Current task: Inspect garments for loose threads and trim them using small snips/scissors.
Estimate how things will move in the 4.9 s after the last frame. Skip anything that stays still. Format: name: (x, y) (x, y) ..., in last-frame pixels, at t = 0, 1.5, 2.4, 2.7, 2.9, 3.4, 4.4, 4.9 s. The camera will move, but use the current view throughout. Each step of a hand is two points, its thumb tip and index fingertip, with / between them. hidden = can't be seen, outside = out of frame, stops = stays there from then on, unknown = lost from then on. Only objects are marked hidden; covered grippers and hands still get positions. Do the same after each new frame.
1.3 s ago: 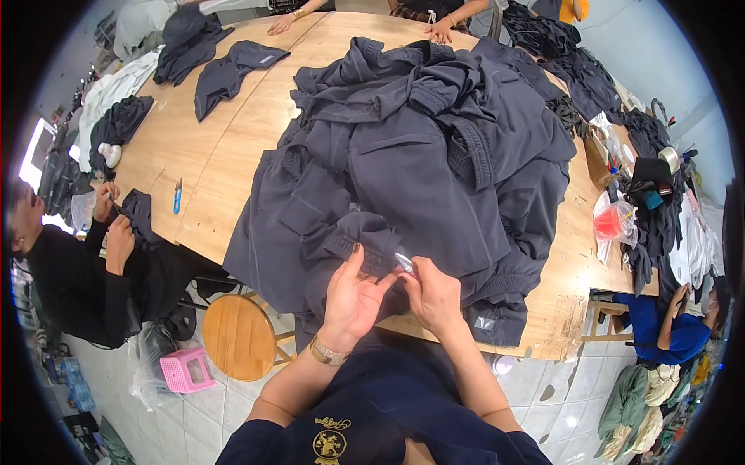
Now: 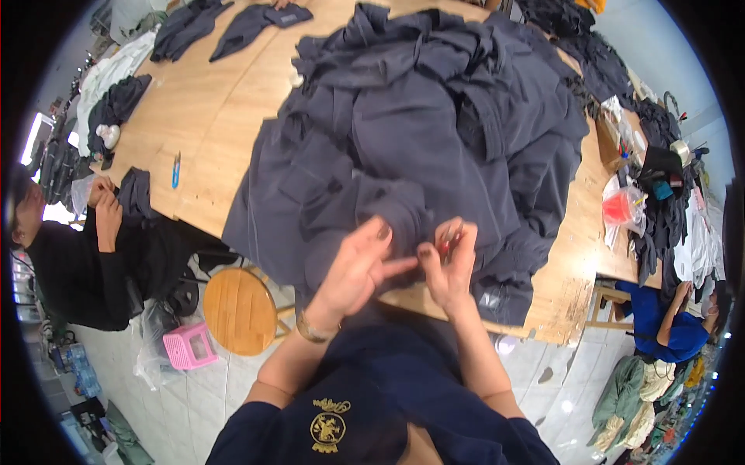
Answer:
dark gray shorts: (367, 227) (351, 235) (377, 221) (373, 230) (365, 229) (378, 237) (372, 233) (372, 237)
red-handled thread snips: (448, 244) (418, 223) (459, 186) (460, 199) (456, 196) (479, 194) (443, 230) (413, 231)
left hand: (384, 230)/(403, 212) (404, 283)/(412, 268) (383, 213)/(382, 197) (345, 232)/(327, 210) (325, 228)/(307, 199) (351, 207)/(352, 217) (377, 211)/(376, 224) (376, 212)/(378, 225)
right hand: (421, 238)/(447, 234) (391, 254)/(421, 227) (444, 198)/(460, 184) (435, 210)/(454, 198) (428, 208)/(452, 189) (438, 202)/(458, 205) (417, 221)/(436, 220) (404, 241)/(426, 240)

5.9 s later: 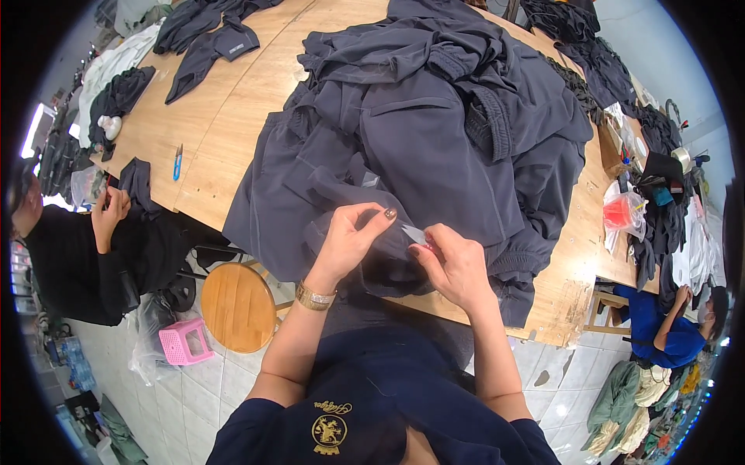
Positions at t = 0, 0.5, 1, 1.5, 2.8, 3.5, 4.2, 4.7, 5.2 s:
dark gray shorts: (378, 242) (378, 245) (367, 243) (367, 230) (395, 228) (402, 223) (431, 161) (424, 159) (424, 159)
red-handled thread snips: (418, 237) (417, 236) (455, 231) (486, 223) (514, 213) (508, 216) (634, 153) (532, 224) (493, 226)
left hand: (391, 212)/(390, 226) (393, 216)/(388, 227) (310, 231)/(308, 255) (318, 234)/(340, 223) (317, 194)/(344, 187) (327, 181)/(360, 175) (373, 62)/(366, 33) (318, 182)/(306, 175) (337, 187)/(319, 174)
right hand: (415, 247)/(430, 242) (416, 244)/(432, 240) (431, 235)/(456, 236) (452, 237)/(469, 234) (488, 218)/(494, 219) (485, 219)/(491, 219) (590, 135)/(608, 152) (508, 214)/(521, 227) (455, 216)/(477, 226)

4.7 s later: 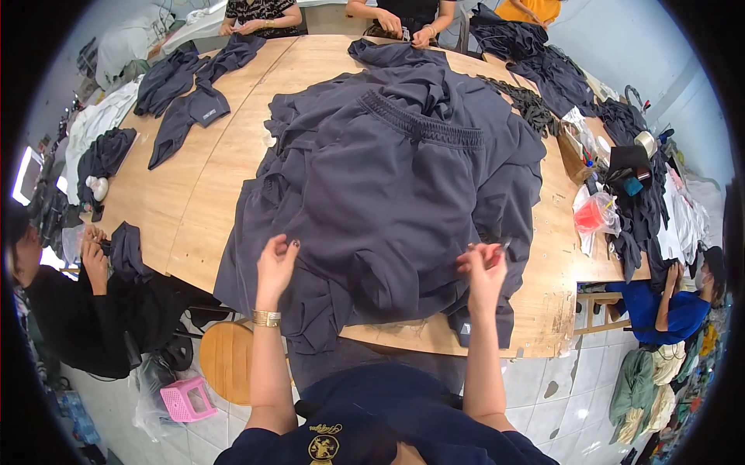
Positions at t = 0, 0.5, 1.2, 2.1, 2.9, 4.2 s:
dark gray shorts: (390, 209) (390, 209) (390, 214) (378, 211) (388, 223) (381, 230)
red-handled thread snips: (496, 252) (455, 262) (393, 270) hidden hidden (379, 229)
left hand: (295, 242)/(285, 236) (311, 246)/(294, 236) (362, 284)/(346, 276) (342, 235)/(334, 209) (358, 279)/(361, 257) (345, 287)/(345, 262)
right hand: (471, 247)/(486, 257) (418, 259)/(440, 265) (371, 275)/(390, 265) (352, 318)/(366, 317) (396, 209)/(392, 211) (376, 242)/(392, 230)

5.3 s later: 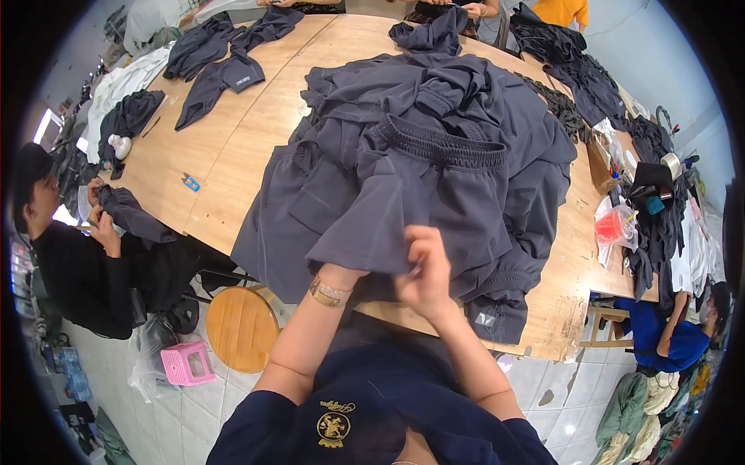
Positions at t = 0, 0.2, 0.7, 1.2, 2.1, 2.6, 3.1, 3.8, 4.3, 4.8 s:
dark gray shorts: (413, 209) (412, 213) (418, 216) (416, 221) (410, 228) (413, 245) (424, 219) (417, 211) (413, 221) (418, 220)
red-handled thread snips: (416, 270) (493, 204) (496, 188) (493, 209) (486, 259) (588, 190) (530, 178) (478, 215) (493, 206) (487, 200)
right hand: (390, 259)/(419, 247) (451, 215)/(469, 214) (468, 193)/(474, 189) (458, 219)/(476, 215) (455, 254)/(481, 249) (525, 175)/(544, 193) (502, 175)/(512, 180) (433, 220)/(460, 219) (454, 210)/(473, 212) (434, 215)/(470, 200)

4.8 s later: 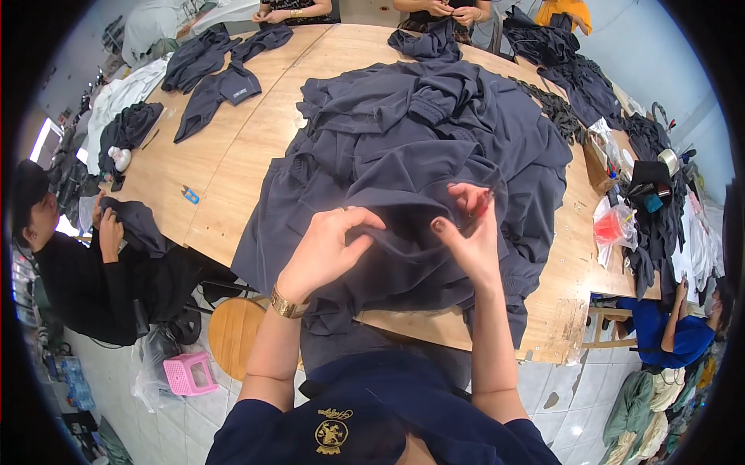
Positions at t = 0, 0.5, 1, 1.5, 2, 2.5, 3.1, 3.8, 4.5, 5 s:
dark gray shorts: (413, 227) (411, 226) (407, 225) (405, 227) (406, 220) (411, 214) (427, 226) (436, 240) stops
red-handled thread snips: (482, 205) (435, 265) (467, 287) (438, 180) (435, 177) (401, 234) (500, 242) (458, 226) stops
left hand: (368, 236)/(377, 225) (367, 254)/(338, 237) (341, 236)/(343, 222) (354, 236)/(356, 255) (347, 230)/(353, 236) (309, 219)/(308, 207) (429, 204)/(427, 187) (434, 223)/(432, 210) stops
right hand: (429, 222)/(465, 206) (402, 263)/(422, 259) (436, 269)/(449, 279) (416, 178)/(428, 170) (412, 179)/(426, 173) (374, 236)/(395, 221) (469, 242)/(483, 250) (454, 237)/(471, 240) stops

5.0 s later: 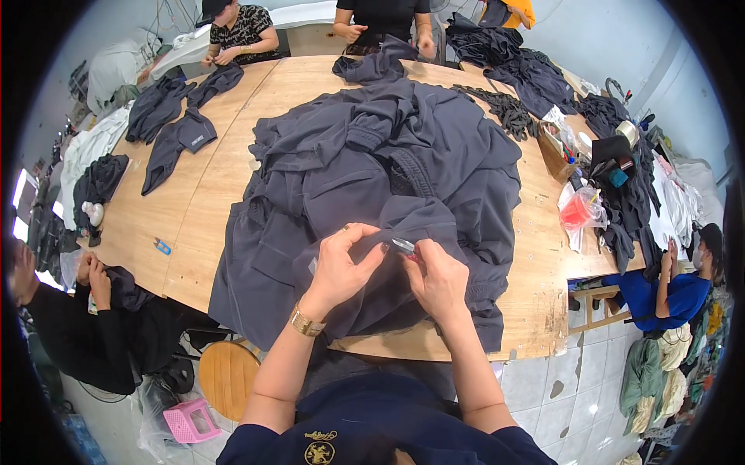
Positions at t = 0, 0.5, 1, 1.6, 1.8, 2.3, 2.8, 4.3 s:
red-handled thread snips: (405, 248) (414, 248) (420, 258) (434, 272) (474, 257) (476, 245) hidden (471, 232)
left hand: (382, 246)/(378, 237) (382, 249)/(378, 238) (398, 262)/(400, 238) (392, 266)/(395, 253) (367, 257)/(373, 234) outside outside (363, 294)/(348, 274)
right hand: (404, 258)/(419, 255) (400, 255)/(419, 252) (417, 267)/(419, 257) (423, 276)/(434, 278) (450, 254)/(458, 264) (449, 245)/(460, 248) unknown

